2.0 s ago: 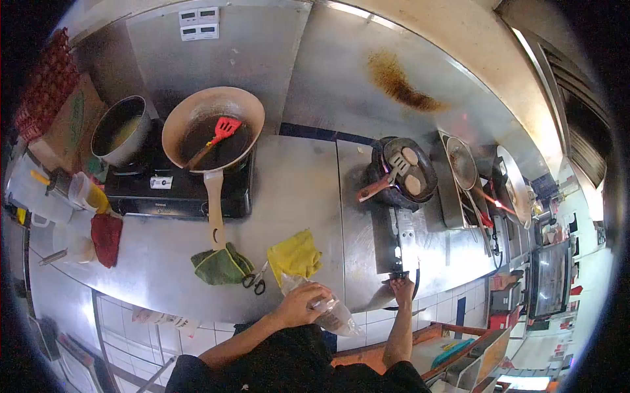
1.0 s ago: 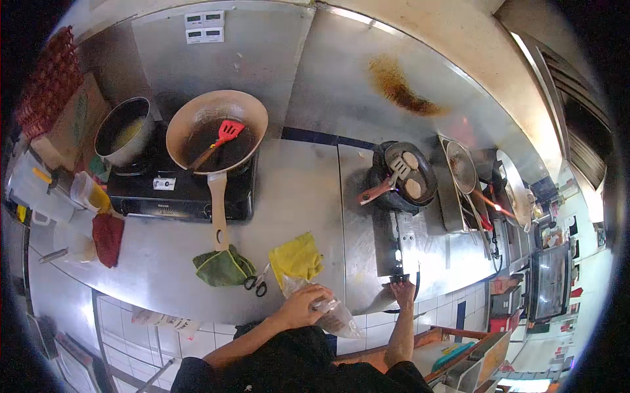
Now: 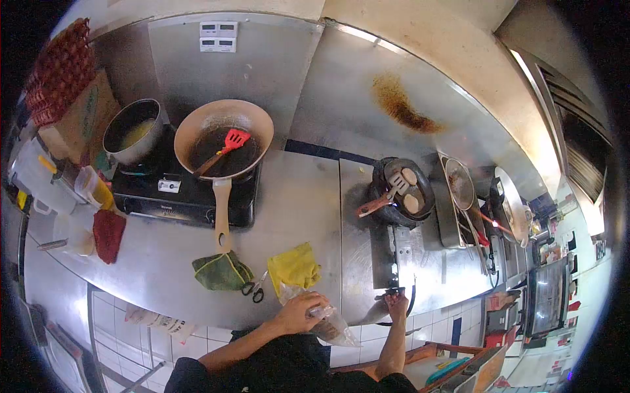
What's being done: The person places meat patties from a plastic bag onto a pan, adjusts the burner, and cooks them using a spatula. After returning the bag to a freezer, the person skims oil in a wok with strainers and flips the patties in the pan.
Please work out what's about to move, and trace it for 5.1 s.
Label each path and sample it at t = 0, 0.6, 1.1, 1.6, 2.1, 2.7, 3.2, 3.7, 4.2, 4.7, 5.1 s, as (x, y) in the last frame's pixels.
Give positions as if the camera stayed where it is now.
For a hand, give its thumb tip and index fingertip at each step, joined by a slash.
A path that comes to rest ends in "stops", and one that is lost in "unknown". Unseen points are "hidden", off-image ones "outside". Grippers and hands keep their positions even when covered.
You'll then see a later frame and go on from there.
clear plastic bag of patties: (328, 325) (327, 325) (327, 325) (328, 326) (328, 326) (328, 326) (328, 326) (329, 326) (322, 312) stops
yellow cloth: (293, 268) (293, 268) (293, 268) (293, 268) (293, 268) (293, 268) (293, 268) (293, 268) (304, 267) (311, 248) (363, 200)
left hand: (321, 315)/(325, 304) (322, 314)/(325, 305) (321, 315)/(325, 303) (320, 316)/(325, 304) (322, 315)/(326, 304) (321, 315)/(325, 304) (320, 315)/(326, 303) (320, 316)/(326, 303) (303, 262)/(297, 253) (320, 224)/(313, 220) (379, 172)/(374, 177)
right hand: (404, 288)/(397, 294) (405, 290)/(398, 295) (404, 290)/(396, 295) (404, 290)/(397, 293) (405, 291)/(397, 294) (404, 291)/(396, 293) (404, 291)/(396, 293) (404, 290)/(396, 292) (353, 322)/(351, 313) (334, 331)/(332, 323) (333, 330)/(329, 318)

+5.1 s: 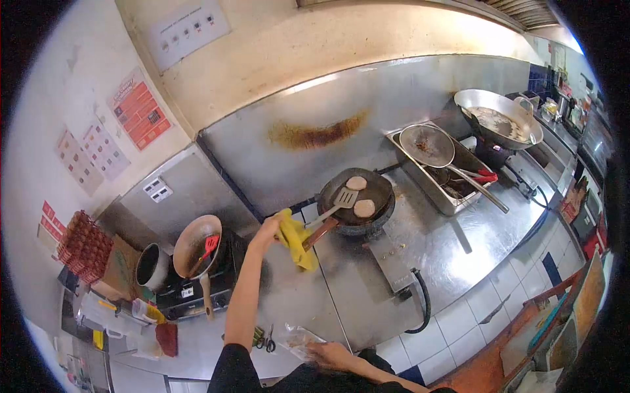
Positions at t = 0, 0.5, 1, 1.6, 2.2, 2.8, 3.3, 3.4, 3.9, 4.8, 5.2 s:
yellow cloth: (295, 240) (310, 237) (309, 245) (307, 240) (305, 226) (313, 230) (307, 241) (309, 235) (311, 233) (339, 236) (342, 243)
metal slotted spatula: (335, 207) (337, 208) (341, 205) (336, 205) (332, 196) (341, 192) (334, 182) (331, 176) (337, 204) (359, 207) (360, 202)
round meat patty: (356, 183) (356, 183) (356, 183) (356, 183) (356, 183) (362, 178) (369, 187) stops
round meat patty: (364, 208) (364, 208) (364, 208) (364, 208) (364, 208) (364, 208) (364, 208) (364, 208) (364, 208) (377, 192) (372, 185)
left hand: (282, 214)/(289, 217) (322, 221)/(314, 212) (328, 224)/(324, 219) (312, 214)/(313, 219) (312, 197)/(302, 190) (324, 198)/(312, 190) (306, 210)/(306, 204) (304, 210)/(301, 200) (313, 202)/(306, 186) (337, 214)/(325, 206) (341, 218)/(329, 211)
right hand: (313, 357)/(308, 348) (312, 354)/(306, 345) (313, 355)/(305, 343) (310, 356)/(300, 342) (309, 352)/(303, 340) (315, 351)/(313, 348) (310, 354)/(302, 344) (308, 352)/(300, 339) (312, 356)/(305, 342) (310, 353)/(302, 341) (306, 353)/(297, 341)

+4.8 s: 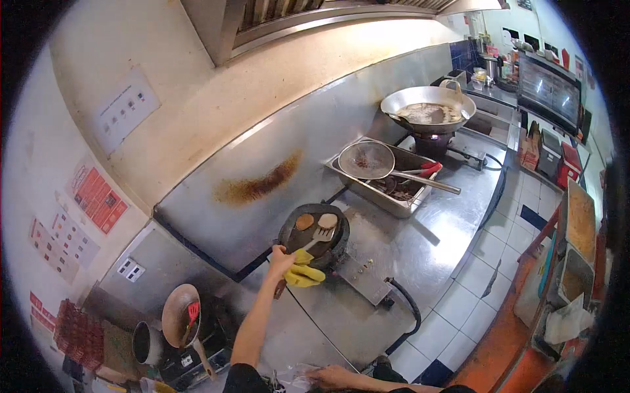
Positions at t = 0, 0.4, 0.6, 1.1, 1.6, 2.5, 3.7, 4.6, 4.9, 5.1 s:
yellow cloth: (304, 272) (310, 277) (306, 279) (295, 276) (311, 269) (293, 299) (312, 278) (314, 276) (296, 290) (301, 298)
metal slotted spatula: (317, 240) (317, 234) (307, 239) (301, 243) (317, 234) (302, 227) (298, 225) (300, 234) (297, 242) (300, 247)
left hand: (296, 254)/(283, 249) (301, 255)/(287, 252) (292, 264)/(278, 258) (286, 254)/(271, 248) (301, 249)/(287, 248) (292, 260)/(287, 256) (294, 251)/(278, 238) (296, 260)/(282, 251) (285, 272)/(272, 268) (284, 270)/(274, 268)

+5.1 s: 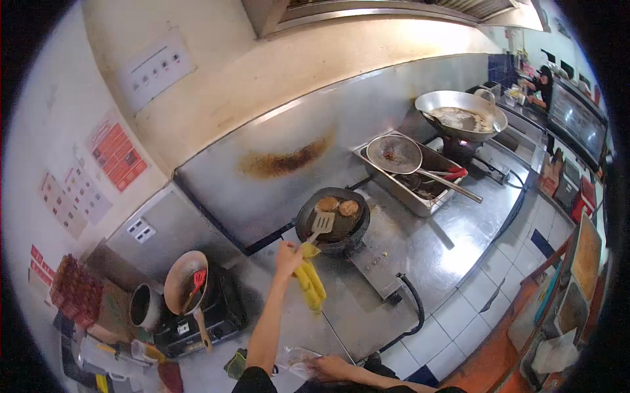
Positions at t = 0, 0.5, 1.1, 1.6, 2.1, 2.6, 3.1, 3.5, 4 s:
clear plastic bag of patties: (299, 362) (298, 362) (297, 360) (281, 362) outside hidden hidden hidden hidden
yellow cloth: (310, 280) (285, 278) (271, 344) (271, 344) (271, 344) hidden hidden hidden hidden
left hand: (301, 249)/(290, 246) (265, 257)/(262, 259) (250, 355)/(248, 350) (228, 371)/(225, 359) outside outside unknown
right hand: (311, 373)/(301, 363) (311, 374)/(304, 364) (318, 358)/(317, 355) (298, 369)/(296, 367) outside unknown

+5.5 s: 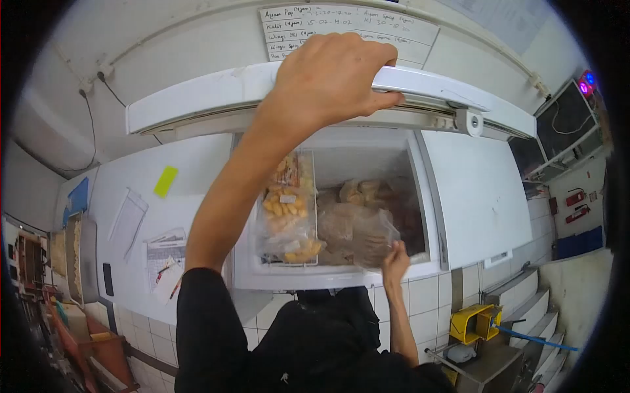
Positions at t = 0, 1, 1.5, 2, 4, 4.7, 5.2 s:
white chest freezer lid: (335, 96) (336, 190) hidden hidden hidden hidden hidden
left hand: (396, 100)/(378, 69) (364, 292)/(364, 279) unknown
right hand: (394, 245)/(392, 247) (384, 271)/(381, 266) unknown

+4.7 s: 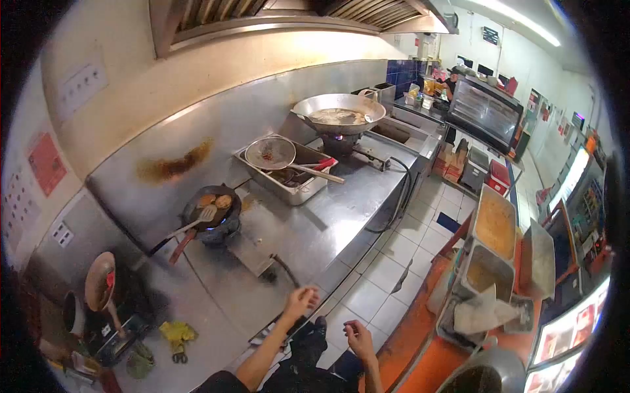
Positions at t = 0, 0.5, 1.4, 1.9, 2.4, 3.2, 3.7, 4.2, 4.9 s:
large long-handled mesh strainer: (271, 153) (271, 153) (278, 153) (287, 154) (288, 156) (290, 148) (281, 119) (347, 83) (340, 113)
small wire-handled strainer: (282, 175) (282, 175) (274, 176) (279, 160) (279, 152) (279, 160) (264, 168) (281, 165) (268, 136)
left hand: (313, 293)/(318, 292) (293, 180)/(303, 177) (321, 210)/(325, 217) (315, 181)/(325, 186) (315, 181)/(328, 186) (316, 177)/(327, 185) (314, 205)/(324, 210) (334, 192)/(337, 200) (331, 162)/(338, 168)
right hand: (347, 328)/(347, 326) (378, 229)/(375, 232) (340, 178)/(341, 182) (359, 191)/(361, 194) (365, 189)/(363, 191) (370, 180)/(370, 178) (380, 157)/(379, 155) (397, 106)/(399, 114) (401, 110)/(405, 116)

